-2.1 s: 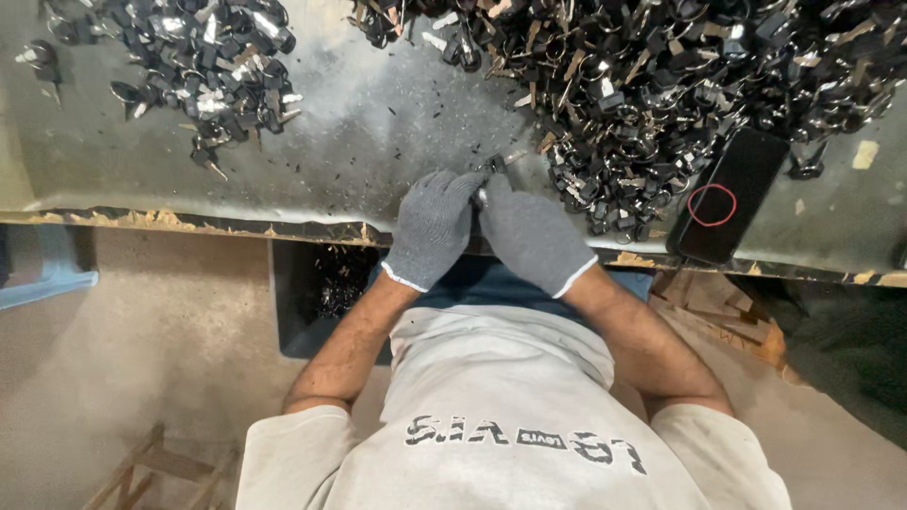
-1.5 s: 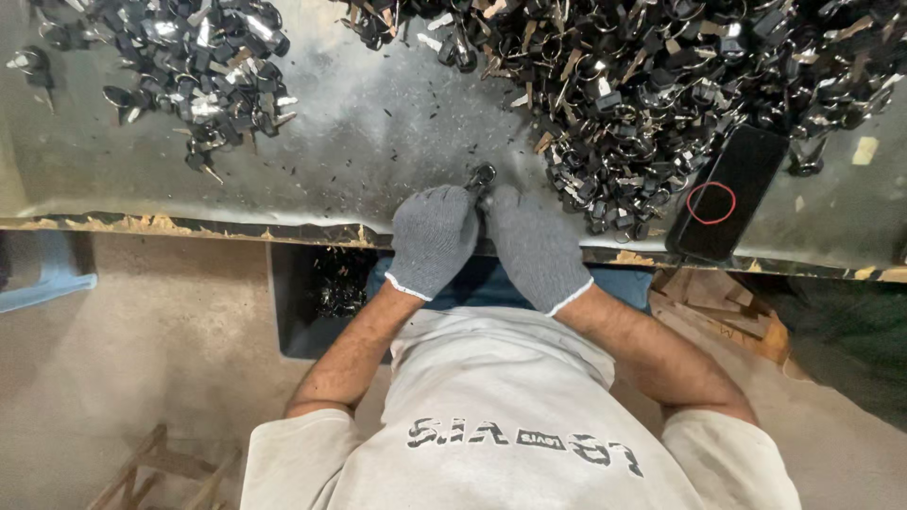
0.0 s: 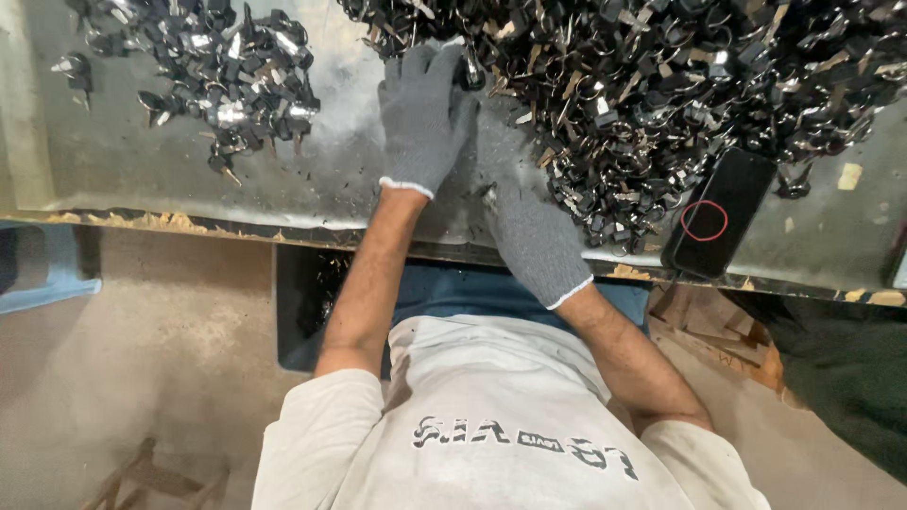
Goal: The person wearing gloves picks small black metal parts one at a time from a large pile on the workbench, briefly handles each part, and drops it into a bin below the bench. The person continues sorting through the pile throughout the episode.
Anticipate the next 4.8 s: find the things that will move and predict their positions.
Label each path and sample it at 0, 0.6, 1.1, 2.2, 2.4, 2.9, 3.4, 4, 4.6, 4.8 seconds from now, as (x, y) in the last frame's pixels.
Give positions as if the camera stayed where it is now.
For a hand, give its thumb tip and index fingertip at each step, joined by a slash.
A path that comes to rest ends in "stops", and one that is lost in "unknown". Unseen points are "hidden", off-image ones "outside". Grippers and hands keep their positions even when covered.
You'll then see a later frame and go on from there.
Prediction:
small metal hand tool: (490, 198) (504, 205) hidden (491, 202) (499, 211) (502, 206) (524, 201) (507, 202) (518, 193) (501, 221)
black-headed keys on a ring: (469, 74) (491, 186) (491, 182) (483, 177) (489, 203) (485, 193) (480, 176) hidden hidden hidden
left hand: (465, 93)/(451, 53) (478, 204)/(471, 165) (470, 210)/(477, 189) (470, 207)/(471, 186) (476, 212)/(466, 208) (478, 226)/(464, 227) (483, 199)/(479, 182) (398, 150)/(376, 128) (495, 203)/(492, 189) (486, 203)/(483, 178)
right hand: (494, 214)/(506, 186) (502, 224)/(513, 163) (499, 209)/(513, 198) (493, 219)/(505, 183) (498, 227)/(514, 213) (501, 225)/(509, 173) (510, 211)/(529, 190) (499, 213)/(513, 174) (511, 214)/(534, 181) (500, 242)/(511, 205)

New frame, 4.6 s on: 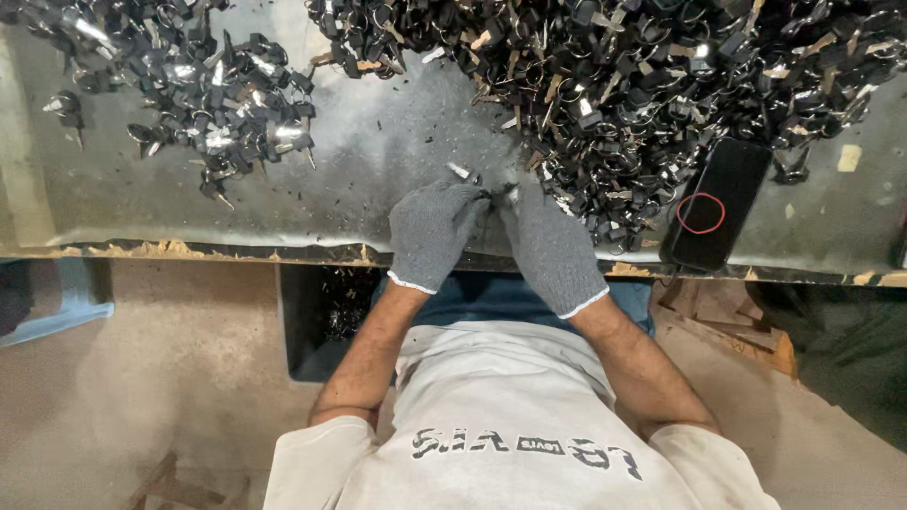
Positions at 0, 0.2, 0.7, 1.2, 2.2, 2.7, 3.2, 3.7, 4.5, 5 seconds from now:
small metal hand tool: (512, 195) (497, 225) (488, 201) (493, 201) (488, 214) (491, 210) (495, 206) (498, 201) hidden hidden
black-headed keys on a ring: hidden hidden hidden hidden (497, 183) (478, 177) stops
left hand: (488, 208)/(485, 194) (479, 209)/(474, 184) (465, 208)/(468, 189) (469, 215)/(471, 198) (490, 183)/(494, 154) (466, 201)/(469, 189) (465, 208)/(468, 195) (467, 202)/(467, 172) (466, 208)/(472, 188) (461, 209)/(475, 180)
right hand: (506, 217)/(528, 182) (496, 246)/(505, 208) (490, 225)/(501, 176) (503, 214)/(513, 171) (496, 234)/(512, 215) (497, 211)/(509, 189) (499, 204)/(508, 188) (497, 220)/(507, 181) (501, 208)/(504, 190) (487, 214)/(501, 205)

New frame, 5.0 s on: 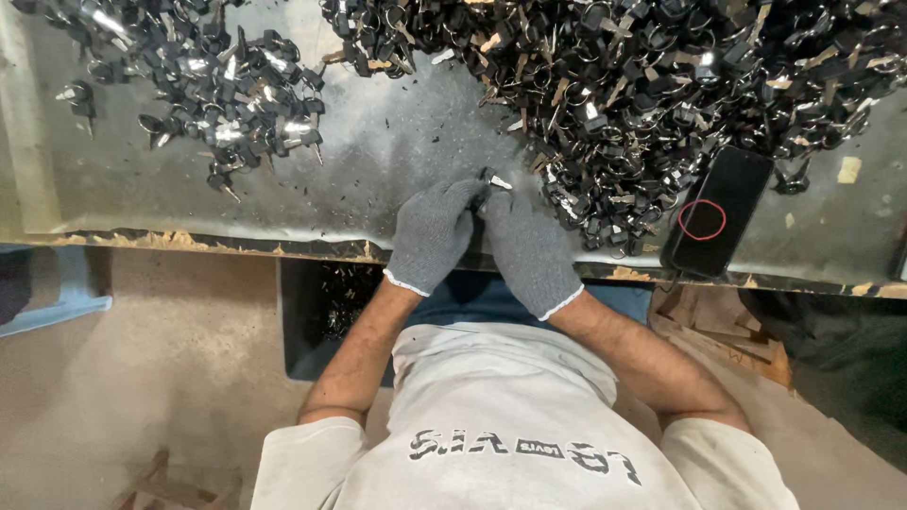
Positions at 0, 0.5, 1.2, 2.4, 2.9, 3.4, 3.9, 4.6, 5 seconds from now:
small metal hand tool: hidden (483, 207) (490, 215) (495, 216) (500, 202) (500, 218) (497, 219) (494, 206) (492, 198)
black-headed keys on a ring: hidden hidden hidden hidden (487, 188) (481, 171) (485, 175) stops
left hand: (465, 209)/(480, 181) (466, 214)/(481, 187) (472, 220)/(461, 218) (357, 62)/(347, 41) (465, 203)/(463, 172) (464, 200)/(446, 152) (471, 196)/(461, 147) (461, 200)/(462, 185) (465, 201)/(459, 175)
right hand: (490, 215)/(505, 208) (497, 212)/(503, 205) (500, 230)/(516, 217) (490, 229)/(506, 211) (496, 224)/(510, 205) (501, 231)/(514, 214) (495, 238)/(509, 200) (490, 206)/(499, 198) (492, 216)/(504, 169)

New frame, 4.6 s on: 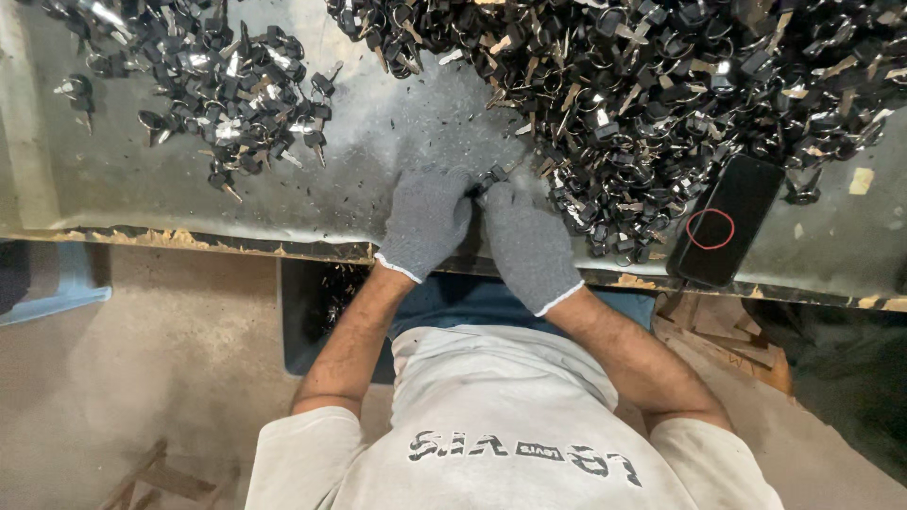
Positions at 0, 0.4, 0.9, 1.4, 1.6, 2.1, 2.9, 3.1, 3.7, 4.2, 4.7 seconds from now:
small metal hand tool: (499, 209) (497, 201) (496, 197) (484, 208) (481, 203) (489, 212) (495, 220) (491, 222) (509, 218) (504, 214) (496, 223)
black-headed keys on a ring: (489, 178) (485, 180) (488, 179) (484, 178) (485, 172) (488, 191) (490, 201) (491, 200) hidden hidden hidden
black-headed keys on a ring: hidden hidden hidden hidden hidden hidden hidden hidden hidden (477, 156) (495, 151)
left hand: (465, 201)/(467, 186) (469, 203)/(463, 176) (467, 207)/(472, 186) (464, 216)/(479, 190) (463, 209)/(472, 175) (472, 214)/(462, 212) (481, 229)/(472, 232) (478, 232)/(474, 233) (384, 146)/(371, 135) (465, 183)/(445, 181) (489, 169)/(501, 117)
right hand: (495, 208)/(503, 201) (496, 218)/(510, 172) (504, 214)/(510, 170) (496, 216)/(508, 178) (475, 224)/(481, 193) (508, 227)/(512, 190) (506, 239)/(521, 230) (490, 232)/(504, 210) (509, 225)/(519, 174) (499, 224)/(518, 208) (494, 240)/(506, 191)

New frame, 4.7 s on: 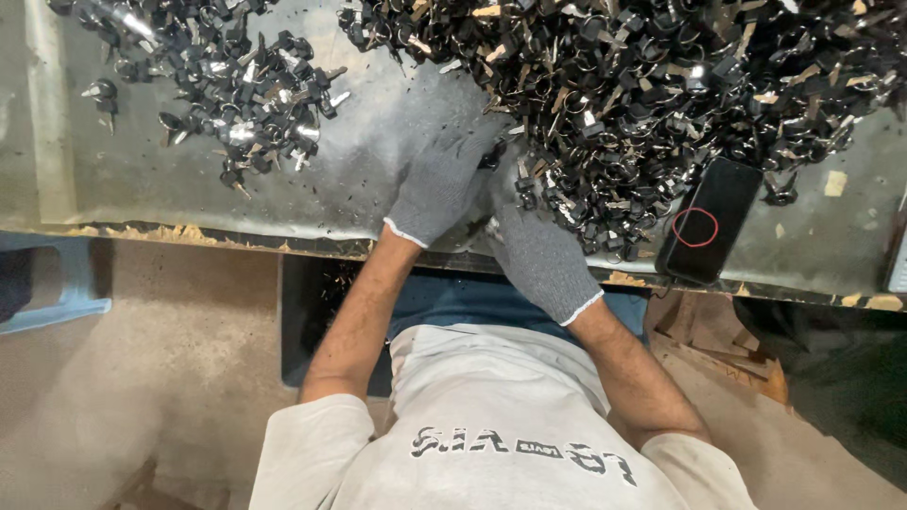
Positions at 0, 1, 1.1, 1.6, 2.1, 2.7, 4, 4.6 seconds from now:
small metal hand tool: (493, 227) (497, 214) (497, 208) (490, 212) (510, 216) (499, 235) (486, 209) (501, 202)
black-headed keys on a ring: (492, 156) (473, 190) (471, 195) (486, 194) hidden hidden hidden hidden
black-headed keys on a ring: hidden hidden hidden hidden (500, 196) (485, 195) stops
left hand: (486, 174)/(498, 123) (463, 212)/(459, 176) (465, 211)/(458, 191) (471, 226)/(466, 212) (474, 194)/(488, 166) (471, 218)/(469, 196) (466, 222)/(460, 189) (467, 221)/(466, 193)
right hand: (491, 242)/(502, 196) (495, 231)/(511, 197) (492, 229)/(504, 195) (492, 231)/(509, 190) (503, 232)/(518, 219) (494, 251)/(506, 220) (488, 226)/(503, 212) (485, 224)/(498, 187)

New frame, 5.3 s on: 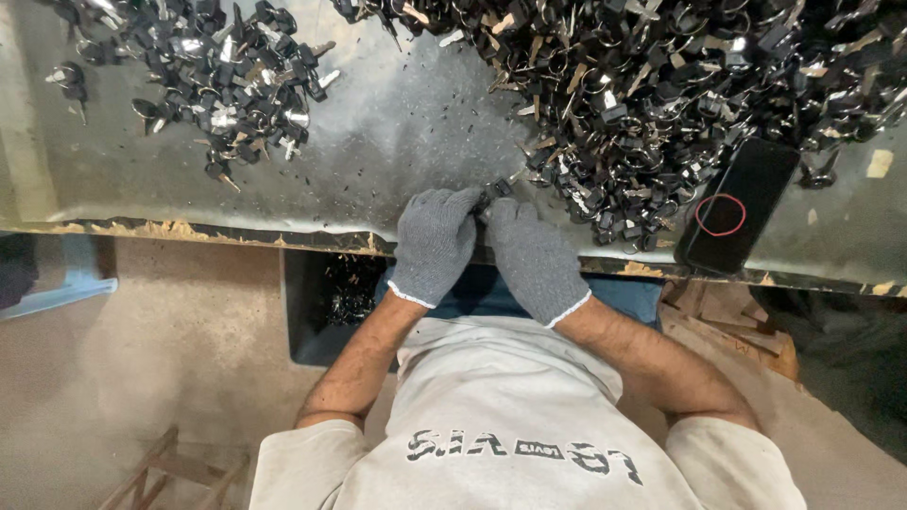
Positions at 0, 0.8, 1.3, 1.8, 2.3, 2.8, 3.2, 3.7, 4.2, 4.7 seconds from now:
small metal hand tool: (486, 213) hidden hidden (527, 230) (506, 232) (487, 234) (509, 207) (494, 192) (498, 189) (488, 206)
black-headed keys on a ring: hidden hidden hidden (526, 168) (494, 182) hidden hidden hidden hidden hidden
black-headed keys on a ring: hidden hidden hidden hidden hidden (492, 195) (492, 178) (493, 174) (488, 171) (483, 174)
left hand: (469, 218)/(477, 192) (468, 205)/(476, 188) (469, 204)/(471, 187) (509, 196)/(507, 173) (474, 210)/(479, 192) (476, 189)/(487, 165) (486, 196)/(479, 177) (477, 200)/(478, 186) (478, 201)/(477, 187) (469, 208)/(480, 182)
right hand: (497, 225)/(509, 219) (512, 204)/(511, 191) (495, 213)/(506, 192) (524, 248)/(533, 195) (509, 209)/(519, 204) (490, 252)/(503, 227) (507, 221)/(527, 199) (503, 205)/(511, 192) (497, 211)/(506, 177) (501, 224)/(511, 212)

